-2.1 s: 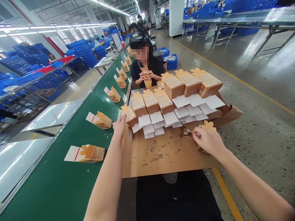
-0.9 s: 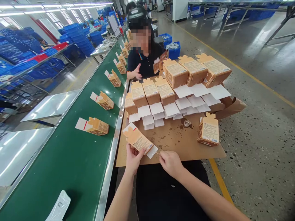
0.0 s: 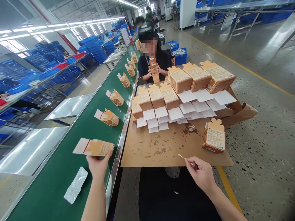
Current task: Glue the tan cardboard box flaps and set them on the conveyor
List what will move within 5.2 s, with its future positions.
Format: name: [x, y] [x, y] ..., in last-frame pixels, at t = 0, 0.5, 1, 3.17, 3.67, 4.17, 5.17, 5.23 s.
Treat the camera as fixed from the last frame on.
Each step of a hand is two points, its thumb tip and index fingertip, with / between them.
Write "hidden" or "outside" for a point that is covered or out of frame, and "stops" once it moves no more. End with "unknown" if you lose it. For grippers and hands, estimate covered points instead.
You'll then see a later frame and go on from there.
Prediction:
thin glue stick: [183, 157] [193, 149] [200, 143] [180, 152] [190, 141] [195, 128] [161, 155] [160, 155]
tan cardboard box: [98, 148] [122, 85] stops
tan cardboard box: [137, 107] [137, 107] [128, 110] [98, 148] [112, 104] stops
tan cardboard box: hidden hidden hidden [137, 109] [137, 109] [137, 110] [141, 140] [142, 141]
left hand: [114, 148]/[97, 149] [115, 135]/[110, 134] [130, 116]/[130, 114] [113, 149]/[96, 151] unknown
right hand: [186, 158]/[186, 167] [197, 152]/[197, 159] [204, 147]/[202, 153] [183, 155]/[184, 161] [193, 142]/[194, 149] [197, 130]/[198, 135] [163, 156]/[163, 162] [161, 156]/[161, 163]

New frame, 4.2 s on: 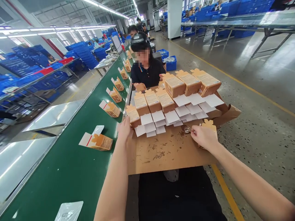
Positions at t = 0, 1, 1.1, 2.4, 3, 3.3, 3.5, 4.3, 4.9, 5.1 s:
thin glue stick: [189, 130] [159, 160] [158, 160] [185, 154] [194, 135] [190, 130] [190, 131] [170, 157] [181, 151] [187, 138]
tan cardboard box: [132, 115] [139, 145] [140, 147] [109, 122] stops
tan cardboard box: hidden [132, 113] [132, 113] [132, 113] [119, 120] [136, 147] [138, 145] [145, 152] [89, 158] [93, 152]
left hand: [129, 117]/[130, 120] [148, 154]/[139, 147] [148, 154]/[138, 147] [106, 155]/[87, 158] [123, 129]/[121, 127] [141, 153]/[135, 147] [146, 153]/[138, 147] [152, 160]/[139, 156] [108, 158]/[85, 164] [104, 163]/[79, 169]
right hand: [192, 132]/[193, 136] [161, 160]/[161, 166] [159, 161]/[160, 168] [187, 155]/[187, 161] [198, 138]/[198, 144] [193, 131]/[193, 136] [190, 134]/[190, 138] [173, 159]/[173, 167] [184, 153]/[185, 159] [189, 140]/[191, 147]

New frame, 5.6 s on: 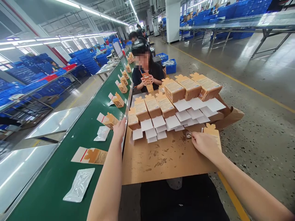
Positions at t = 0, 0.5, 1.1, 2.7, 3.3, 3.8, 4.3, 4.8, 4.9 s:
thin glue stick: [191, 136] [184, 150] [165, 164] [191, 134] [173, 161] [168, 164] [176, 161] [179, 158] [185, 157]
tan cardboard box: [133, 118] [124, 141] [142, 155] [112, 118] stops
tan cardboard box: hidden hidden hidden [132, 118] [139, 156] [146, 160] [128, 164] [94, 164] [106, 139]
left hand: [125, 117]/[124, 121] [127, 147]/[126, 143] [153, 163]/[139, 157] [134, 118]/[132, 120] [144, 160]/[136, 153] [156, 165]/[143, 159] [137, 162]/[122, 161] [107, 168]/[84, 176] [97, 174]/[73, 189]
right hand: [192, 137]/[193, 141] [187, 152]/[187, 157] [169, 166]/[168, 173] [194, 137]/[195, 141] [177, 164]/[175, 169] [172, 164]/[171, 172] [180, 163]/[179, 169] [183, 161]/[183, 167] [189, 160]/[189, 166]

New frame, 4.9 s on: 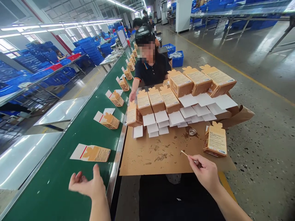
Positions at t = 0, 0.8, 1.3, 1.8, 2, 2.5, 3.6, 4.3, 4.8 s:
thin glue stick: [185, 154] [194, 131] [168, 158] [168, 158] [178, 157] [182, 155] [196, 135] [198, 132] [188, 144]
tan cardboard box: [134, 114] [119, 122] [142, 148] [148, 152] [149, 155] [92, 157] [112, 120] stops
tan cardboard box: hidden hidden hidden hidden hidden [132, 115] [126, 126] [117, 144] [138, 173]
left hand: [99, 163]/[77, 174] [118, 123]/[117, 119] [148, 152]/[139, 145] [154, 158]/[143, 150] [156, 161]/[143, 152] [109, 151]/[87, 153] [125, 123]/[122, 126] [119, 145]/[110, 143] [124, 178]/[140, 154]
right hand: [189, 157]/[189, 163] [196, 133]/[197, 138] [172, 160]/[170, 167] [172, 159]/[171, 166] [181, 159]/[181, 167] [185, 157]/[185, 164] [199, 137]/[199, 142] [200, 133]/[203, 140] [191, 145]/[191, 151]

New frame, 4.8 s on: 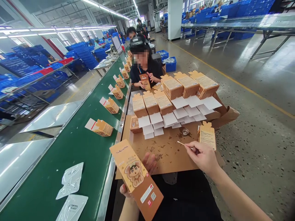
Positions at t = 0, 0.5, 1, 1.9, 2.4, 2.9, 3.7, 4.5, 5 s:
thin glue stick: [182, 144] [168, 161] [164, 157] [177, 160] [184, 154] [184, 154] [159, 156] [170, 159] [177, 157]
tan cardboard box: [135, 175] [137, 154] [145, 151] [110, 160] [111, 107] stops
tan cardboard box: hidden [129, 113] [129, 113] [129, 113] [129, 113] [127, 115] [137, 148] [145, 149] [93, 158]
left hand: [120, 182]/[136, 157] [139, 159]/[136, 152] [153, 157]/[140, 151] [126, 154]/[110, 155] [107, 150]/[86, 154] [129, 115]/[127, 116] [147, 153]/[138, 148] [156, 153]/[144, 149] [108, 158]/[89, 163]
right hand: [185, 144]/[186, 150] [172, 162]/[171, 168] [168, 160]/[167, 166] [180, 161]/[182, 170] [187, 156]/[187, 161] [187, 156]/[187, 162] [162, 158]/[162, 164] [171, 159]/[177, 168] [180, 158]/[182, 165]

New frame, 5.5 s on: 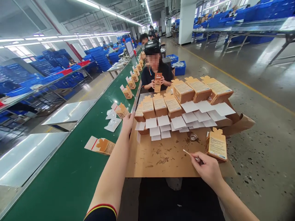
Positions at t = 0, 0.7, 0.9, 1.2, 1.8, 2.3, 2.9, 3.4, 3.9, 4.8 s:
thin glue stick: [188, 153] [188, 143] [165, 163] [166, 162] [177, 165] [181, 157] [195, 136] [196, 138] [164, 166] [179, 163]
tan cardboard box: [140, 112] [140, 150] [144, 150] [147, 151] [150, 153] [100, 152] [106, 139] stops
tan cardboard box: hidden [139, 119] [139, 119] [139, 119] [139, 119] [139, 119] [138, 119] [137, 146] [144, 150] [132, 157]
left hand: [134, 112]/[133, 115] [145, 156]/[139, 149] [152, 156]/[144, 150] [156, 157]/[144, 150] [157, 161]/[147, 154] [112, 153]/[96, 157] [139, 117]/[137, 119] [138, 151]/[137, 146] [149, 156]/[142, 151] [139, 160]/[130, 157]
right hand: [190, 154]/[192, 162] [190, 147]/[190, 152] [170, 165]/[169, 171] [169, 163]/[169, 169] [180, 166]/[181, 176] [184, 159]/[185, 166] [196, 136]/[200, 142] [196, 141]/[197, 147] [166, 167]/[166, 174] [182, 164]/[181, 171]

